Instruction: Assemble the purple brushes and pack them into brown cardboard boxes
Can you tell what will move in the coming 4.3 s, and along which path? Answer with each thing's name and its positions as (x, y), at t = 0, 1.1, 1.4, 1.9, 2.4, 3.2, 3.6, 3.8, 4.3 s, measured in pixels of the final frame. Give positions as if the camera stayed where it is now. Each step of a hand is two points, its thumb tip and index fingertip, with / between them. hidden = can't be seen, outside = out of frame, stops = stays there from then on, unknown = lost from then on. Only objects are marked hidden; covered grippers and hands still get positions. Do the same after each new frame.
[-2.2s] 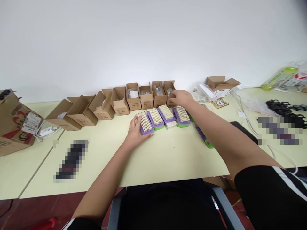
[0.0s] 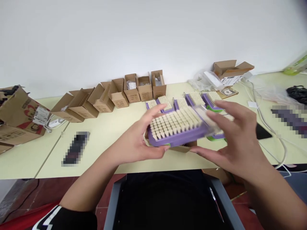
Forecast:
small brown cardboard box: (177, 147) (171, 143) (171, 144) (166, 137) (164, 138) (169, 138) (170, 133) stops
purple and green brush: (180, 127) (174, 117) (169, 125) (164, 134) (159, 133) (168, 133) stops
left hand: (166, 149)/(167, 106) (163, 147)/(161, 148) (159, 145)/(161, 146) (151, 145)/(149, 132) (156, 146)/(154, 139) (164, 153)/(167, 139) (171, 154)/(172, 138) (171, 156)/(171, 138) (159, 142)/(162, 123)
right hand: (191, 147)/(202, 117) (178, 124)/(175, 109) (170, 138)/(173, 114) (172, 141)/(167, 127) (167, 151)/(161, 136) (175, 152)/(168, 136) (176, 151)/(169, 136) (174, 149)/(167, 136) (185, 145)/(184, 125)

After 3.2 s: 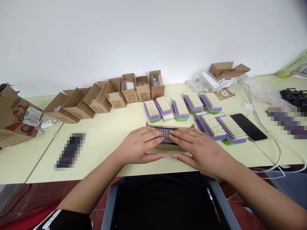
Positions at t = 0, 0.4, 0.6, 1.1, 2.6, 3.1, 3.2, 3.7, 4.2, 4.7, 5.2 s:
small brown cardboard box: (168, 141) (169, 135) (169, 135) (169, 137) (179, 80) (176, 79) (178, 82) (180, 84) (187, 82) (189, 83) (189, 83)
small brown cardboard box: (157, 85) (157, 85) (157, 85) (157, 85) (157, 85) (157, 85) (157, 85) (157, 85) (157, 85) (155, 85) (167, 63)
purple and green brush: (166, 135) (169, 134) (167, 133) (167, 134) hidden hidden hidden hidden (189, 76) stops
left hand: (163, 156)/(166, 141) (169, 157)/(171, 140) (170, 159)/(170, 140) (157, 144)/(161, 125) (146, 128)/(148, 123) (149, 129)/(150, 126) (149, 129)/(150, 126) (149, 129)/(151, 127) (149, 128)/(151, 127) (149, 127)/(151, 127) (147, 126)/(148, 127)
right hand: (174, 154)/(167, 138) (175, 154)/(168, 138) (173, 152)/(165, 138) (184, 148)/(183, 128) (178, 78)/(193, 71) (181, 78)/(192, 78) (183, 78)/(193, 78) (183, 80)/(196, 73) (183, 86)/(202, 79) (156, 90)/(158, 83) (173, 76)/(169, 74)

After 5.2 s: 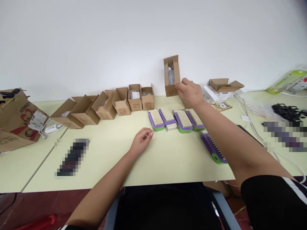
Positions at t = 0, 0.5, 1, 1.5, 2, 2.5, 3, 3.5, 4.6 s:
small brown cardboard box: (172, 77) (160, 145) (161, 138) (159, 135) (160, 141) (164, 144) (160, 148) (160, 148) (163, 143)
purple and green brush: (213, 148) (213, 148) (213, 148) (212, 141) (211, 141) (192, 137) (164, 131) (162, 138) (164, 139)
left hand: (153, 133)/(154, 134) (147, 141)/(136, 119) (146, 148)/(146, 149) (148, 145)/(142, 144) (147, 150)/(143, 153) (151, 153)/(146, 156) (150, 153)/(149, 155) (143, 153)/(145, 144) (151, 152)/(148, 146)
right hand: (178, 89)/(174, 86) (183, 141)/(175, 140) (209, 135)/(205, 126) (206, 143)/(215, 130) (205, 146)/(218, 133) unknown

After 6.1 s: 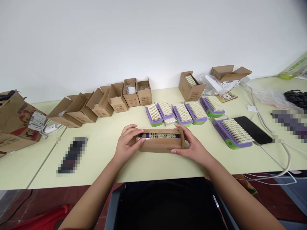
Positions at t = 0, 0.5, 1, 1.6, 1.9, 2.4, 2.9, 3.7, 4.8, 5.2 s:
small brown cardboard box: (161, 141) (184, 106) (175, 82) (171, 88) (170, 89) (172, 88) stops
small brown cardboard box: (144, 92) (144, 92) (144, 92) (144, 92) (144, 92) (144, 92) (144, 92) (146, 77) (166, 137) (165, 144)
purple and green brush: (162, 136) hidden hidden (171, 84) (172, 84) (174, 84) stops
left hand: (144, 139)/(144, 133) (117, 118)/(128, 118) (125, 120)/(134, 124) (126, 120)/(135, 124) (126, 120)/(135, 125) (126, 120)/(134, 124) (126, 119)/(133, 124) (128, 121)/(134, 125) (138, 145)/(144, 137) (144, 160)/(146, 142)
right hand: (173, 150)/(176, 126) (191, 125)/(207, 106) (173, 90)/(187, 73) (169, 97)/(184, 82) (171, 99)/(177, 83) (171, 97)/(174, 84) (153, 97)/(151, 82) (154, 88)/(153, 84) (192, 137)/(185, 131) (186, 139)/(183, 128)

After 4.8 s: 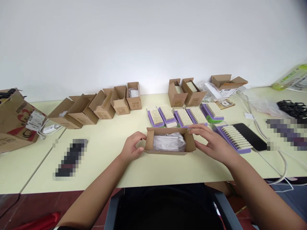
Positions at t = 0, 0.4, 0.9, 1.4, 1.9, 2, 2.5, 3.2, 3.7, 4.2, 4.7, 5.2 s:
small brown cardboard box: (169, 141) (168, 147) (167, 145) (165, 144) (165, 146) (165, 145) (164, 146) (165, 147) (166, 146) (163, 154) (166, 152) (163, 150)
purple and green brush: (155, 118) (155, 118) (155, 118) (155, 118) (156, 119) (156, 119) (156, 120) (148, 119) (148, 102) (159, 137) (168, 147) (164, 149)
left hand: (143, 148)/(148, 140) (148, 163)/(149, 145) (144, 166)/(145, 141) (149, 164)/(146, 143) (150, 168)/(146, 143) (150, 169)/(146, 143) (151, 168)/(147, 144) (151, 168)/(147, 144) (150, 165)/(146, 143) (149, 162)/(148, 139) (149, 166)/(147, 141) (149, 166)/(146, 142)
right hand: (195, 141)/(189, 134) (188, 143)/(186, 132) (195, 134)/(190, 133) (187, 125)/(186, 124) (149, 113)/(155, 106) (148, 113)/(155, 106) (152, 114)/(153, 111) (147, 127)/(145, 109) (146, 118)/(152, 81) (163, 152)/(155, 126) (177, 156)/(163, 139) (170, 155)/(157, 146)

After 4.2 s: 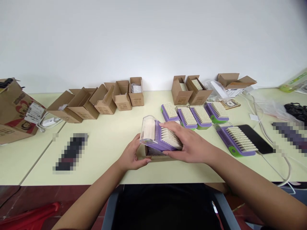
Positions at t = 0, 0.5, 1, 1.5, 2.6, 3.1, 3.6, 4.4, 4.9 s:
small brown cardboard box: (166, 154) (169, 152) (166, 150) (167, 149) (178, 146) (178, 146) (179, 149) (173, 151) (205, 144)
purple and green brush: (162, 136) (170, 146) (166, 148) (166, 147) (175, 148) (174, 146) (176, 151) (171, 147) (213, 137)
left hand: (151, 162)/(150, 138) (151, 165)/(149, 140) (150, 165)/(148, 141) (150, 161)/(151, 140) (174, 177)/(177, 148) (196, 174)/(187, 144) (190, 173)/(191, 150) (157, 150)/(153, 131) (176, 106)/(173, 102)
right hand: (167, 152)/(159, 125) (180, 156)/(166, 139) (173, 155)/(160, 145) (178, 158)/(168, 146) (241, 154)/(230, 138) (207, 145)/(204, 130) (203, 158)/(194, 133) (182, 166)/(187, 138) (216, 161)/(235, 138)

